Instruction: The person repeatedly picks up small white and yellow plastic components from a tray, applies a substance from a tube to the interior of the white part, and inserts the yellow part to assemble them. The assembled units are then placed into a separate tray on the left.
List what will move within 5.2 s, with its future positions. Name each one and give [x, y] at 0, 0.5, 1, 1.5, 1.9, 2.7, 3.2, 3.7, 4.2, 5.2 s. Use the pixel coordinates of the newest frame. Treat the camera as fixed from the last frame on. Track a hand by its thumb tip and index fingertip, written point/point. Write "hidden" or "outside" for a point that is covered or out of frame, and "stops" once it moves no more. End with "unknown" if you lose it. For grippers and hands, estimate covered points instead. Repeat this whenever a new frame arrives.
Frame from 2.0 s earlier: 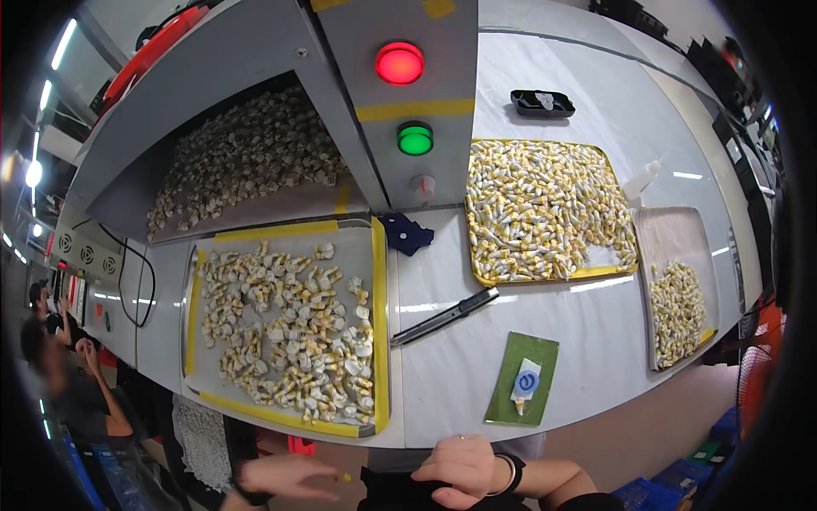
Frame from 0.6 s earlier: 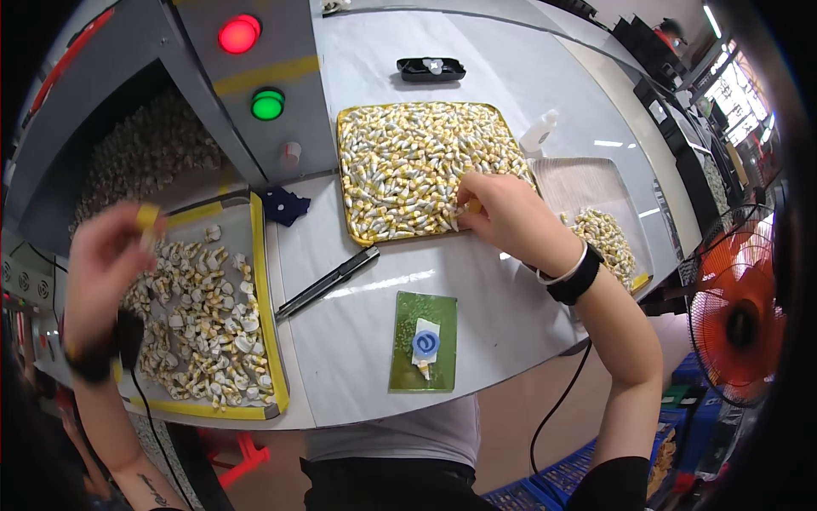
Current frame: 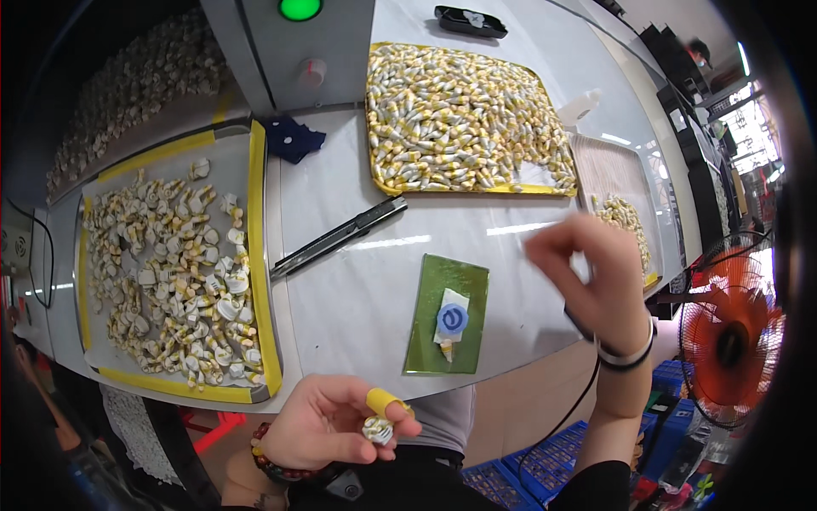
white and yellow figurine torso: [377, 431] [384, 422] [388, 400] [418, 420] [427, 434] [431, 439] [434, 442] [424, 443] [419, 432] [413, 431]
small white and yellow figurine limb: hidden [485, 330] [464, 364] [433, 408] [440, 423] [452, 446] [454, 447] [444, 449] [439, 442] [435, 441]
left hand: [370, 455]/[391, 406] [370, 438]/[398, 403] [363, 405]/[403, 384] [393, 409]/[432, 416] [411, 418]/[435, 425] [440, 459]/[433, 427] [443, 458]/[443, 427] [436, 458]/[432, 430] [429, 458]/[434, 410] [418, 460]/[412, 413]
right hand: [535, 256]/[538, 246] [504, 339]/[494, 323] [495, 349]/[470, 330] [468, 400]/[450, 395] [456, 415]/[446, 411] [469, 440]/[469, 436] [468, 439]/[472, 440] [469, 440]/[468, 440] [616, 325]/[640, 306] [513, 357]/[510, 341]

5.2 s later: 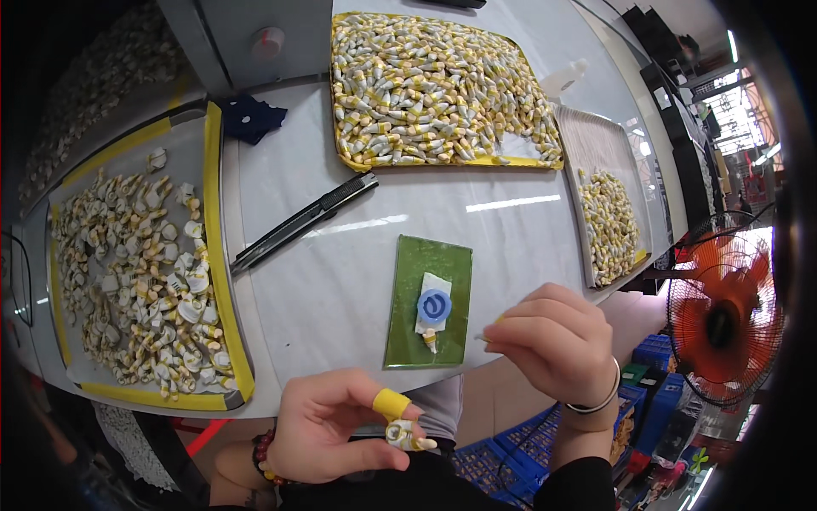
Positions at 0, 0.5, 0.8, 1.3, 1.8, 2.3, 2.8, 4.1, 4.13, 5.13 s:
white and yellow figurine torso: [400, 433] [391, 447] [400, 450] [415, 461] [416, 459] [413, 436] [411, 442] hidden hidden hidden
small white and yellow figurine limb: [425, 443] [419, 459] [430, 459] [443, 466] [443, 468] [414, 453] [422, 460] hidden hidden hidden
small white and yellow figurine limb: [483, 337] [435, 323] [445, 431] [428, 447] [432, 445] [398, 433] [398, 441] hidden hidden hidden
white and yellow figurine torso: hidden hidden hidden hidden hidden hidden hidden outside outside [353, 435]
left hand: [408, 466]/[397, 413] [404, 468]/[391, 428] [411, 461]/[401, 424] [423, 467]/[417, 445] [426, 465]/[425, 438] [421, 459]/[415, 413] [411, 462]/[408, 437] outside/[201, 497] outside/[252, 503] [328, 456]/[381, 415]
right hand: [503, 344]/[500, 328] [469, 335]/[455, 315] [452, 421]/[463, 424] [428, 440]/[446, 447] [434, 444]/[453, 441] [442, 439]/[444, 424] [417, 459]/[426, 441] [556, 185]/[555, 168] [544, 177]/[543, 161] [494, 168]/[500, 162]

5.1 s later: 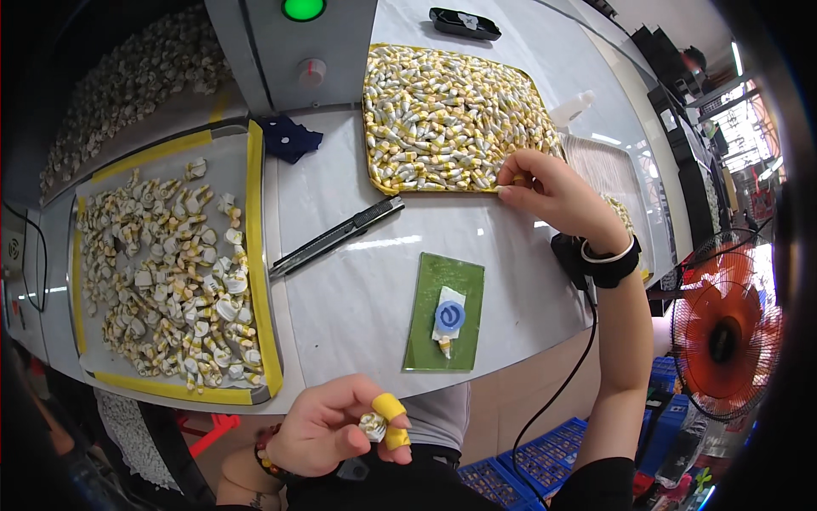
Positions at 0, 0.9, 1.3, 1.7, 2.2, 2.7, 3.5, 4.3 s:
white and yellow figurine torso: [373, 427] [392, 425] [412, 423] [419, 430] [405, 427] [389, 408] [381, 411] [415, 449]
small white and yellow figurine limb: [503, 189] [468, 319] [433, 409] [422, 416] [412, 424] [391, 392] [373, 405] [439, 457]
small white and yellow figurine limb: hidden hidden hidden hidden hidden hidden [449, 329] [428, 437]
left hand: [350, 444]/[398, 411] [369, 428]/[403, 412] [384, 403]/[430, 416] [396, 408]/[434, 421] [395, 429]/[422, 414] [355, 395]/[410, 396] [365, 425]/[389, 392] [425, 463]/[417, 429]
right hand: [506, 194]/[511, 188] [489, 338]/[478, 320] [472, 393]/[457, 382] [446, 408]/[431, 406] [514, 377]/[512, 359] [623, 242]/[624, 234] [486, 334]/[468, 323] [433, 437]/[453, 432]

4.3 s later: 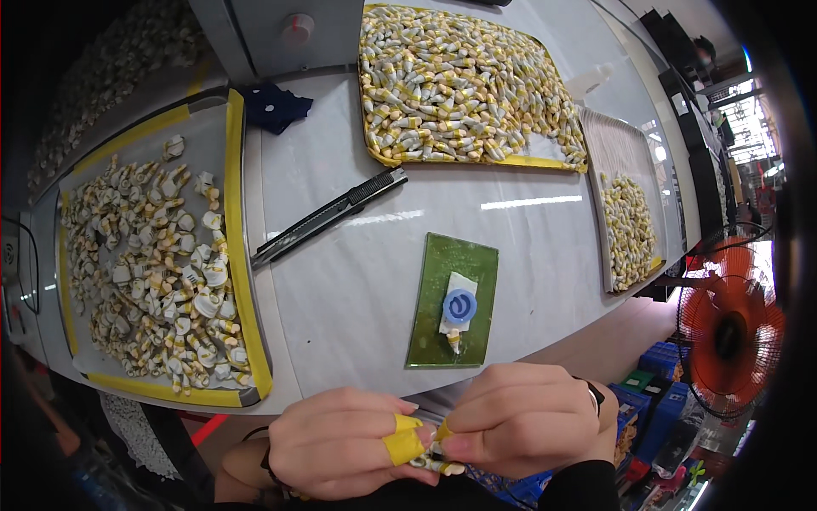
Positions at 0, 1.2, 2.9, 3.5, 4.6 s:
white and yellow figurine torso: [421, 459] [404, 431] hidden hidden hidden
small white and yellow figurine limb: [448, 468] [411, 455] hidden hidden hidden
small white and yellow figurine limb: [437, 447] [388, 450] hidden hidden hidden
white and yellow figurine torso: hidden hidden hidden [382, 466] [414, 433]
small white and yellow figurine limb: hidden hidden hidden [509, 305] [439, 429]
left hand: [432, 470]/[425, 440] [425, 462]/[417, 415] [99, 196]/[120, 223] [373, 491]/[406, 443] [383, 426]/[425, 426]
right hand: [441, 446]/[465, 443] [448, 444]/[461, 435] [533, 157]/[536, 146] [527, 305]/[522, 301] [466, 411]/[458, 416]

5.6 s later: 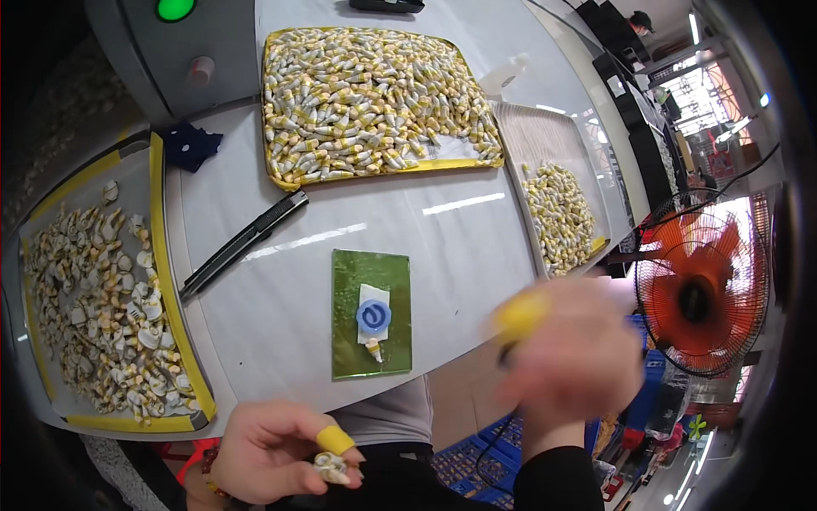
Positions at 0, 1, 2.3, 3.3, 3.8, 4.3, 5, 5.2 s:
white and yellow figurine torso: [329, 468] [300, 462] [346, 466] [359, 466] [352, 455] [337, 481] hidden hidden
small white and yellow figurine limb: [338, 477] [292, 454] [375, 478] [386, 472] [363, 476] [352, 494] hidden hidden
small white and yellow figurine limb: hidden hidden [388, 453] [373, 452] [344, 464] [332, 479] hidden hidden
left hand: [319, 487]/[341, 450] [276, 480]/[316, 440] [360, 484]/[353, 440] [377, 470]/[352, 444] [355, 472]/[359, 436] [334, 486]/[327, 459] [124, 92]/[128, 64] [122, 95]/[120, 72]
right hand: [508, 332]/[512, 315] [592, 220]/[594, 209] [392, 445]/[406, 450] [383, 452]/[397, 450] [381, 458]/[371, 448] [370, 494]/[351, 476] [470, 413]/[476, 403] [522, 280]/[535, 265]

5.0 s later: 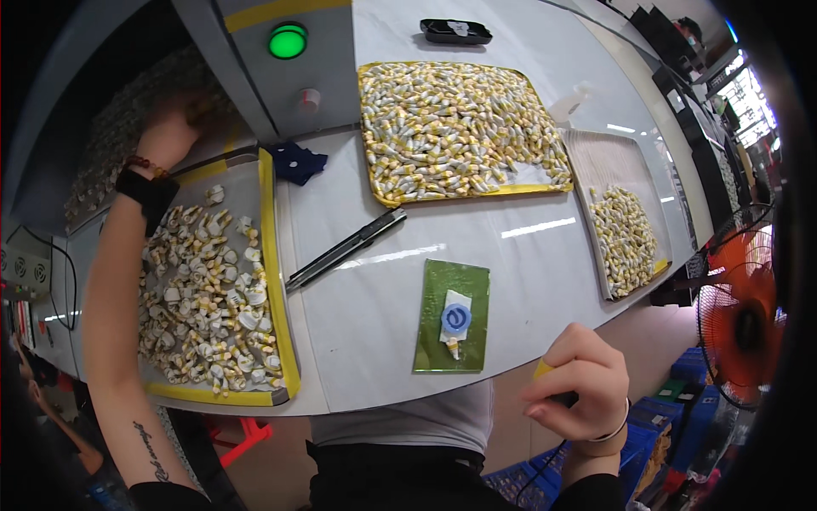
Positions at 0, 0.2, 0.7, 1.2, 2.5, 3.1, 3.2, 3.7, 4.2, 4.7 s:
white and yellow figurine torso: hidden hidden hidden hidden [428, 441] [433, 424] [431, 422] [421, 437] [384, 426] [380, 424]
small white and yellow figurine limb: hidden hidden hidden [499, 322] hidden hidden [442, 429] [442, 441] [399, 440] [396, 439]
left hand: [202, 117]/[204, 92] [200, 119]/[195, 98] [196, 133]/[188, 115] [135, 410]/[144, 373] [412, 421]/[443, 435] [426, 434]/[446, 417] [431, 442]/[440, 405] [434, 448]/[423, 412] [394, 452]/[387, 404] [391, 450]/[390, 404]
right hand: [519, 404]/[525, 392] [571, 286]/[581, 272] [517, 159]/[518, 150] [518, 332]/[515, 316] [462, 429]/[441, 424] [465, 431]/[443, 419] [464, 437]/[445, 422] [496, 425]/[489, 419] [633, 230]/[632, 218] [642, 224]/[643, 219]

